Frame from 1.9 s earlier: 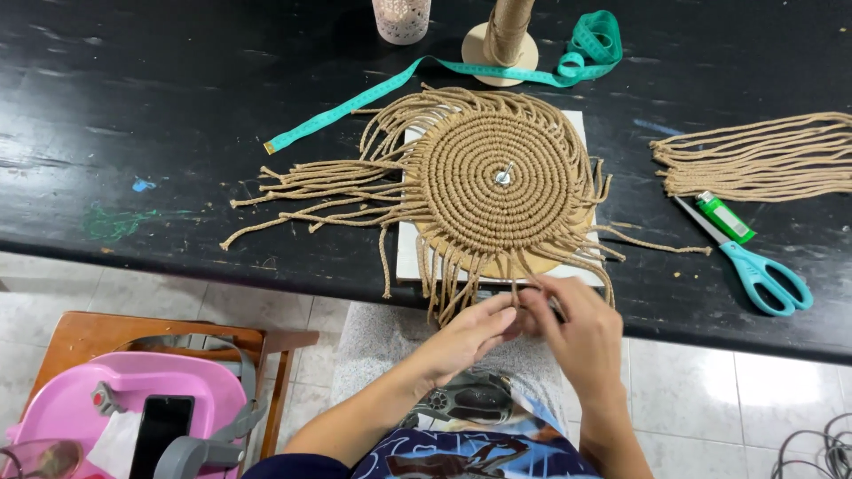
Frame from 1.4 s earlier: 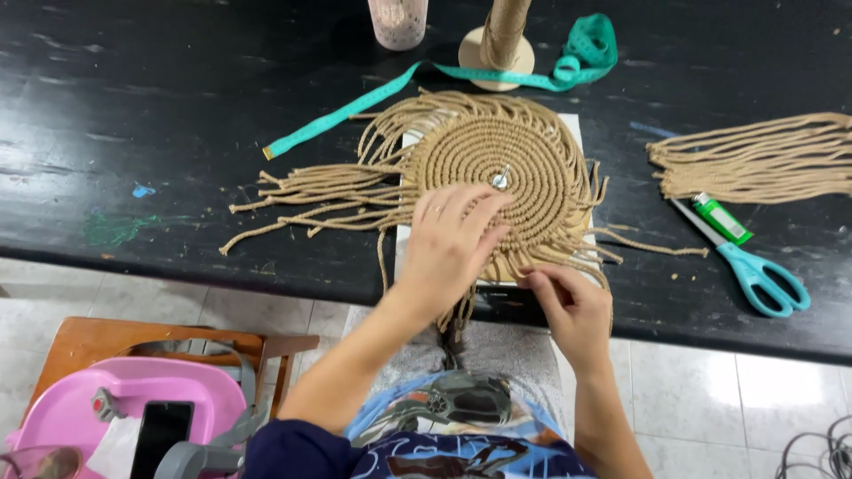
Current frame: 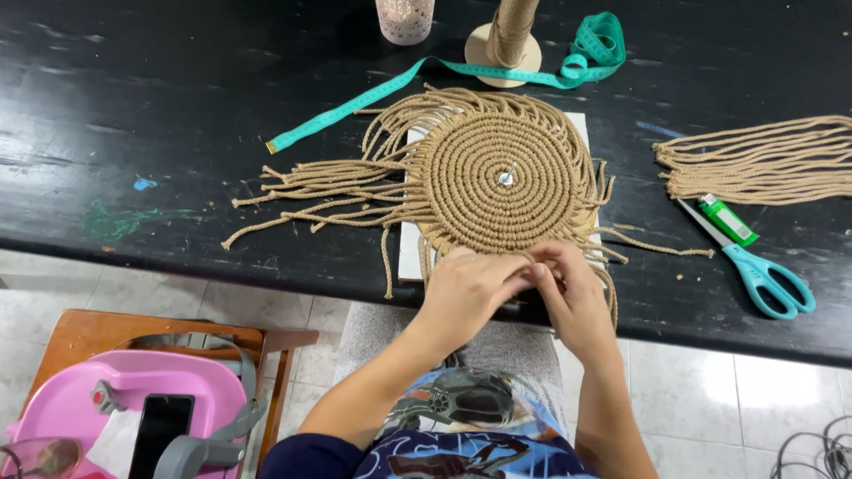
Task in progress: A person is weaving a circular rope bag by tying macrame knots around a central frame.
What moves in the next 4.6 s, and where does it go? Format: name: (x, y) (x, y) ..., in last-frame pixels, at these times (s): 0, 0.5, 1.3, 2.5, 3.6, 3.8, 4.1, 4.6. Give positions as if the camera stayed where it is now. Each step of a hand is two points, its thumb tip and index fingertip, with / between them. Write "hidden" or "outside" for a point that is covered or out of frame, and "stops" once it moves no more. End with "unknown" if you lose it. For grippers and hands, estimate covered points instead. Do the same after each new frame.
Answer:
left hand: (527, 285)/(529, 262) (497, 268)/(499, 254) (482, 287)/(477, 282) (525, 253)/(523, 240) (528, 295)/(516, 253) (516, 265)/(514, 245) (509, 263)/(505, 253) (510, 259)/(513, 256)
right hand: (532, 261)/(527, 249) (529, 271)/(532, 248) (506, 253)/(518, 252) (523, 262)/(529, 252) (524, 263)/(524, 264) (519, 261)/(521, 245) (524, 270)/(536, 246) (528, 272)/(530, 259)

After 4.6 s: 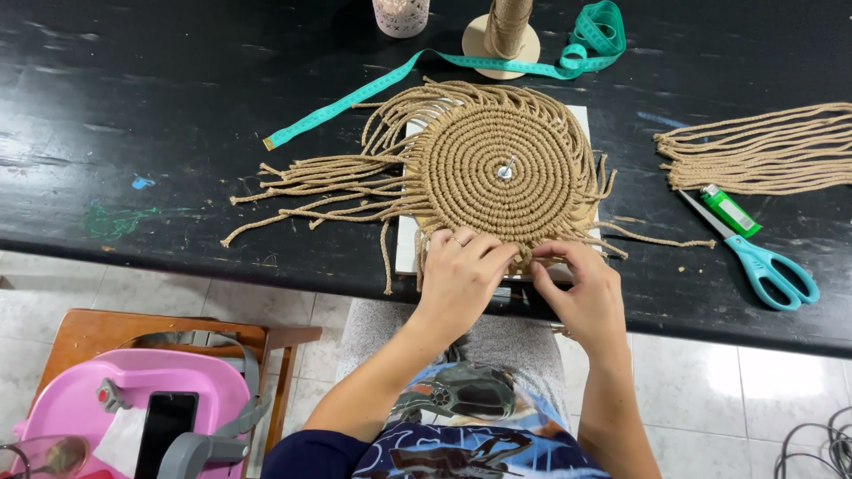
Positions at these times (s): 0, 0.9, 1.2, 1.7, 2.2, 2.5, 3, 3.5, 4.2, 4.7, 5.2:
right hand: (530, 267)/(532, 254) (522, 264)/(526, 257) (524, 260)/(525, 256) (527, 257)/(527, 251) (530, 258)/(531, 247) (540, 252)/(542, 241) (534, 261)/(531, 249) (539, 255)/(527, 249) (532, 258)/(532, 252) stops

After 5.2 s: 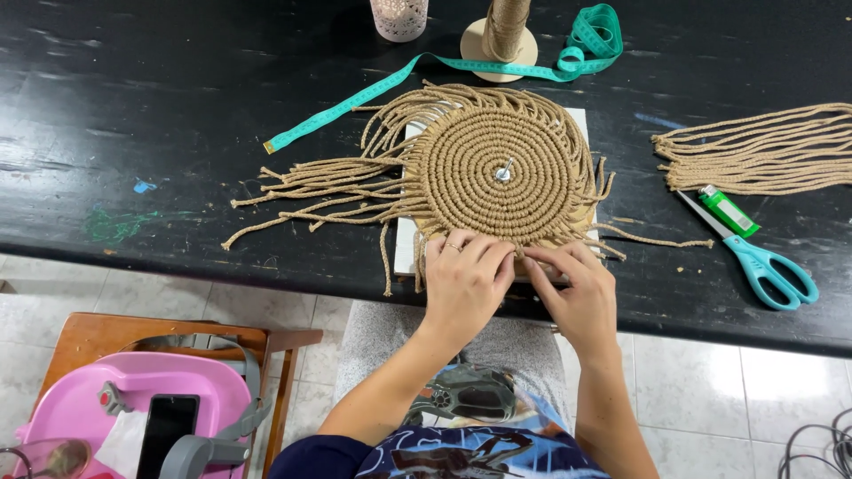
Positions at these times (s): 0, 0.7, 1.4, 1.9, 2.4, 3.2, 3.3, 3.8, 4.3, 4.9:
left hand: (507, 251)/(511, 250) (498, 254)/(495, 255) (495, 260)/(486, 258) (488, 264)/(482, 263) (506, 253)/(488, 241) (514, 275)/(503, 268) (519, 297)/(511, 283) (515, 308)/(529, 296) (523, 257)/(523, 241) (512, 260)/(507, 255)
right hand: (525, 260)/(521, 253) (522, 257)/(524, 251) (510, 252)/(514, 249) (511, 247)/(522, 250) (515, 255)/(518, 246) (528, 292)/(542, 278) (530, 293)/(542, 284) (540, 276)/(544, 263) (532, 259)/(527, 259) (517, 274)/(516, 266)

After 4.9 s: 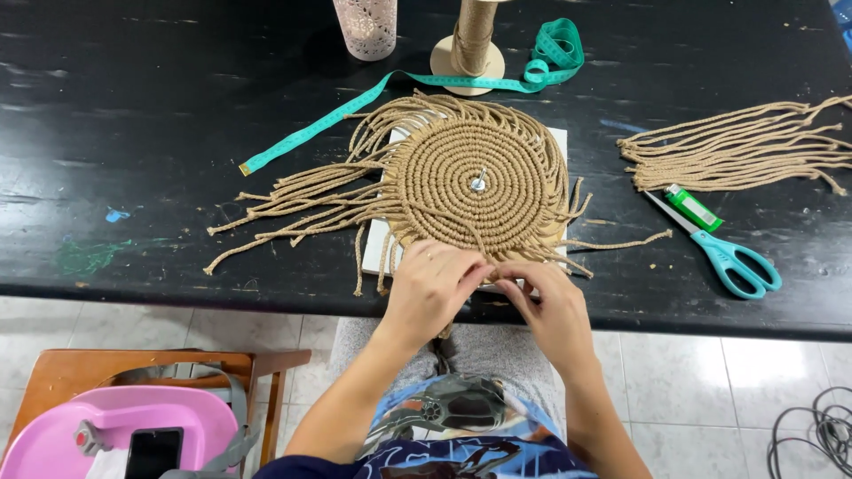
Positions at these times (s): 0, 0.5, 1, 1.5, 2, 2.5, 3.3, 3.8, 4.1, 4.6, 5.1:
left hand: (491, 267)/(485, 262) (487, 330)/(466, 324) (464, 272)/(461, 266) (475, 264)/(475, 256) (467, 265)/(472, 257) (477, 263)/(480, 259) (461, 315)/(460, 311) (502, 257)/(506, 244) (504, 250)/(500, 247) (495, 252)/(493, 245) (499, 284)/(482, 289)
right hand: (496, 280)/(495, 273) (500, 278)/(500, 278) (504, 280)/(509, 271) (504, 278)/(501, 260) (495, 276)/(494, 257) (501, 262)/(499, 256) (493, 259)/(496, 256) (508, 261)/(511, 253) (507, 257)/(505, 254) (507, 263)/(511, 259) (504, 263)/(506, 265)

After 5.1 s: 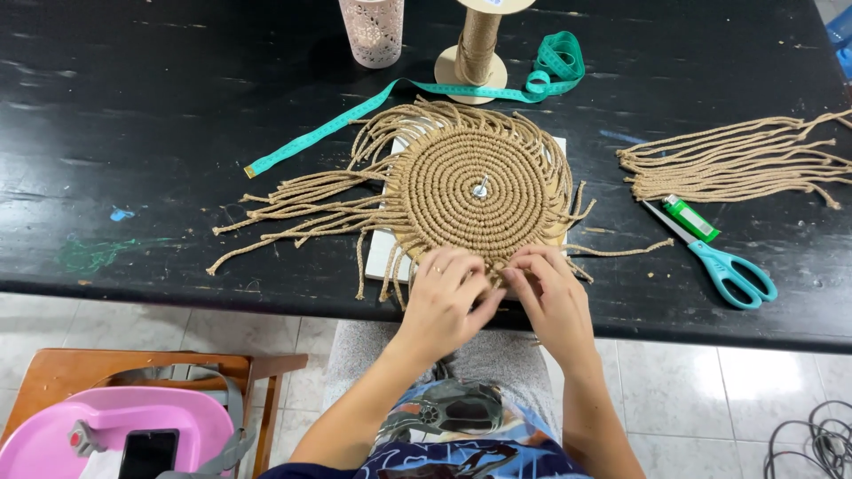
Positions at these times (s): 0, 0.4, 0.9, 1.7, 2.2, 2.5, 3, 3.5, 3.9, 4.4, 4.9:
left hand: (501, 290)/(483, 294) (505, 281)/(497, 255) (485, 279)/(478, 260) (482, 270)/(475, 266) (483, 277)/(479, 269) (489, 271)/(488, 266) (489, 274)/(488, 273) (489, 277)/(485, 274) (486, 270)/(482, 271) (483, 273)/(478, 275) (480, 275)/(475, 275)

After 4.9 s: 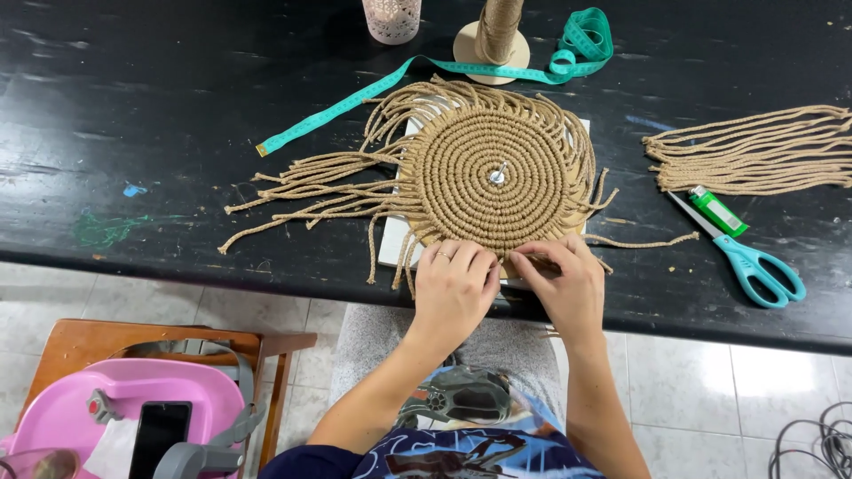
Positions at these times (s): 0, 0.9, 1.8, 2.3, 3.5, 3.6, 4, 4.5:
left hand: (494, 262)/(489, 263) (520, 299)/(494, 290) (538, 345)/(533, 285) (548, 314)/(565, 293) (514, 260)/(497, 171) (515, 257)/(497, 171) (480, 273)/(470, 167) (517, 254)/(490, 161)
right hand: (512, 255)/(516, 250) (512, 255)/(521, 249) (537, 277)/(554, 273) (557, 285)/(560, 274) (541, 233)/(535, 212) stops

